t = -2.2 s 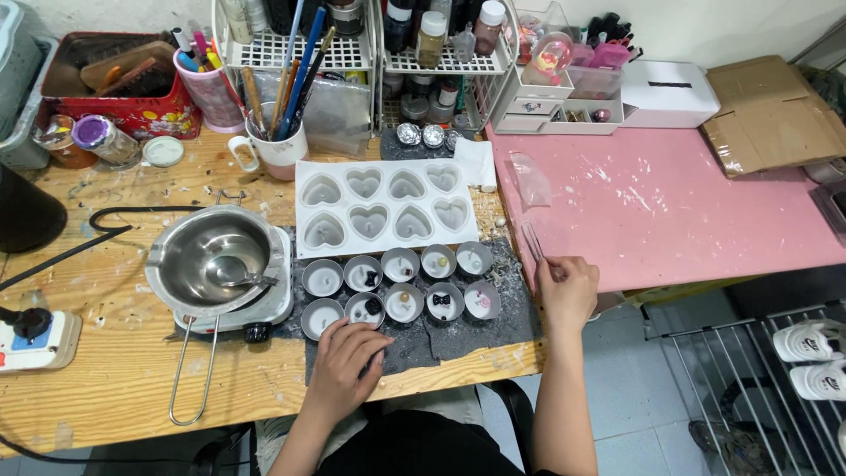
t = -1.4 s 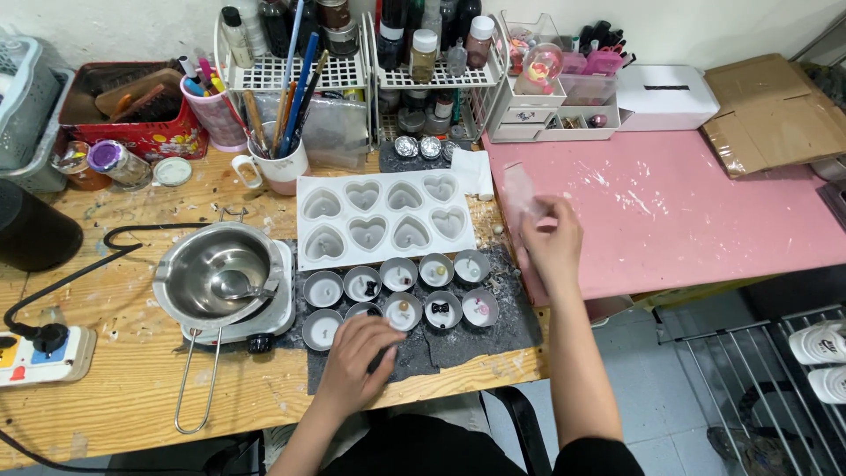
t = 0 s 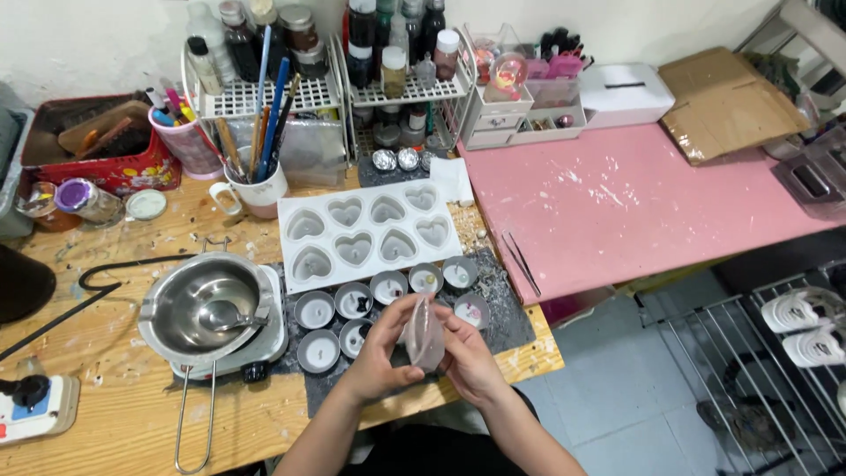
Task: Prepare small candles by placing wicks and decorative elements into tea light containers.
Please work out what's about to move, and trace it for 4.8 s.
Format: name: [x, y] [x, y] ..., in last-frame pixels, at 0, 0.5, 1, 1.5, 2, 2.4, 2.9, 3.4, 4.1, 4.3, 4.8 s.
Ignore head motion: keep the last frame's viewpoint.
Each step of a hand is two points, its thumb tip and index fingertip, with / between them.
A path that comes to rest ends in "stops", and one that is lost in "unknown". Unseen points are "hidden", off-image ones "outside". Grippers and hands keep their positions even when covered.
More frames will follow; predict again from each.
small clear zip bag: [423, 336] [419, 346] [409, 340] [406, 339] [403, 328] [408, 332] [410, 331] [404, 328] [400, 319] stops
left hand: [422, 378]/[425, 297] [415, 386]/[409, 307] [411, 379]/[406, 303] [406, 372]/[403, 301] [420, 359]/[402, 299] [425, 363]/[406, 300] [427, 361]/[408, 299] [422, 356]/[402, 298] [420, 343]/[399, 288] stops
right hand: [441, 327]/[426, 310] [440, 326]/[427, 319] [474, 251]/[473, 238] [463, 252]/[463, 243] [438, 320]/[437, 303] [461, 279]/[461, 270] [484, 242]/[480, 241] [459, 240]/[459, 228] [469, 251]/[464, 246] [476, 242]/[475, 231] [475, 260]/[474, 256]

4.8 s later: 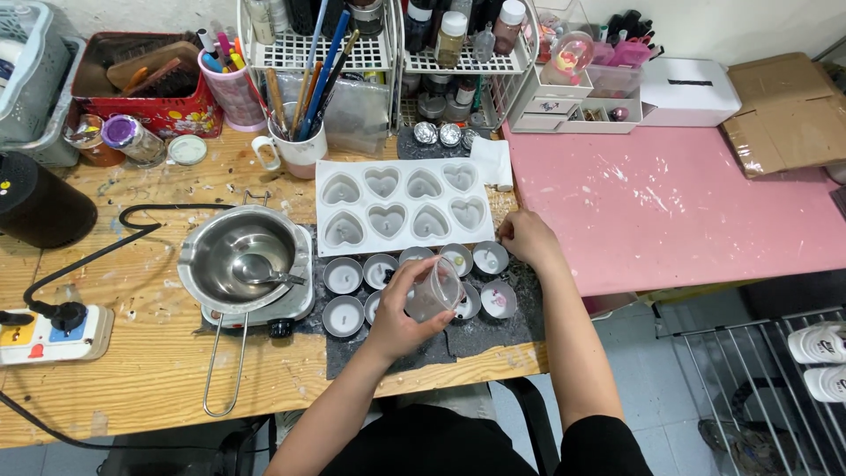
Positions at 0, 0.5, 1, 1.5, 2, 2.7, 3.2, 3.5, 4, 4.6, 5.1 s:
small clear zip bag: [435, 290] [435, 291] [436, 291] [439, 294] [435, 296] [433, 303] [440, 298] [429, 295] [432, 294] [433, 296] [436, 311]
left hand: [452, 316]/[437, 258] [454, 317]/[438, 259] [454, 316]/[438, 258] [460, 319]/[442, 260] [459, 319]/[445, 262] [411, 312]/[453, 273] [464, 323]/[444, 261] [443, 327]/[439, 261] [447, 322]/[443, 262] [451, 325]/[443, 263] [434, 333]/[455, 286]
right hand: [507, 241]/[506, 237] [499, 238]/[502, 230] [514, 225]/[520, 218] [464, 288]/[462, 279] [461, 302]/[456, 289] [507, 247]/[500, 234] [442, 311]/[453, 309] [520, 224]/[520, 223] [500, 233]/[495, 225] [510, 241]/[512, 239] [459, 313]/[451, 303]

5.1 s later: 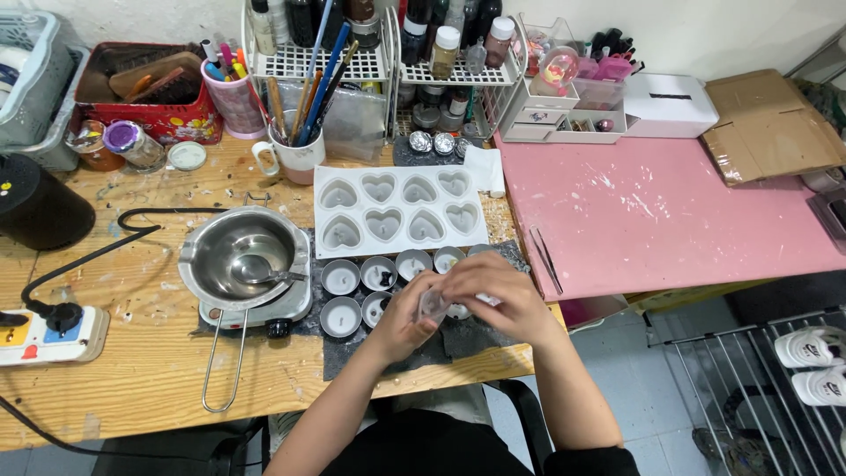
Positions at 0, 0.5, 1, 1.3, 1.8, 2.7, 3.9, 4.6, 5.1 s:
small clear zip bag: [432, 305] [429, 318] [429, 300] [426, 307] [418, 316] [418, 307] [514, 197] [521, 204] [521, 204]
left hand: [430, 327]/[450, 284] [441, 346]/[465, 321] [433, 334]/[449, 322] [422, 324]/[414, 287] [409, 304]/[407, 299] [403, 295]/[412, 292] [380, 334]/[385, 324] [364, 340]/[370, 331] [352, 343]/[359, 334]
right hand: [455, 307]/[446, 296] [450, 296]/[449, 290] [449, 285]/[444, 281] [445, 295]/[440, 295] [428, 307]/[430, 303] [442, 296]/[431, 294] [520, 198]/[527, 193] [486, 221]/[496, 230] [489, 223]/[500, 231]

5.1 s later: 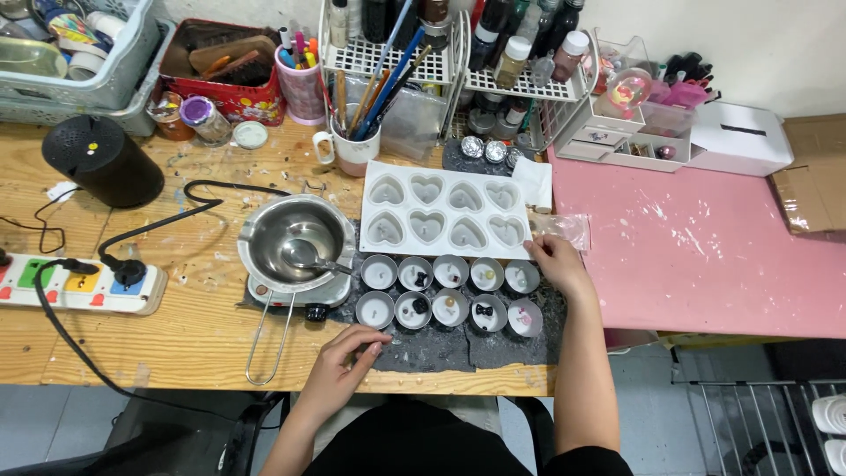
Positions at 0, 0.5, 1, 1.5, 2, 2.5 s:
left hand: [379, 347]/[386, 339] [359, 344]/[368, 338] [358, 340]/[367, 336] [355, 333]/[366, 326] [379, 341]/[387, 336] [218, 469]/[234, 421]
right hand: [527, 245]/[536, 255] [411, 187]/[400, 164] [388, 189]/[368, 171] [496, 199]/[500, 191] [527, 251]/[534, 242] [747, 326]/[716, 304]

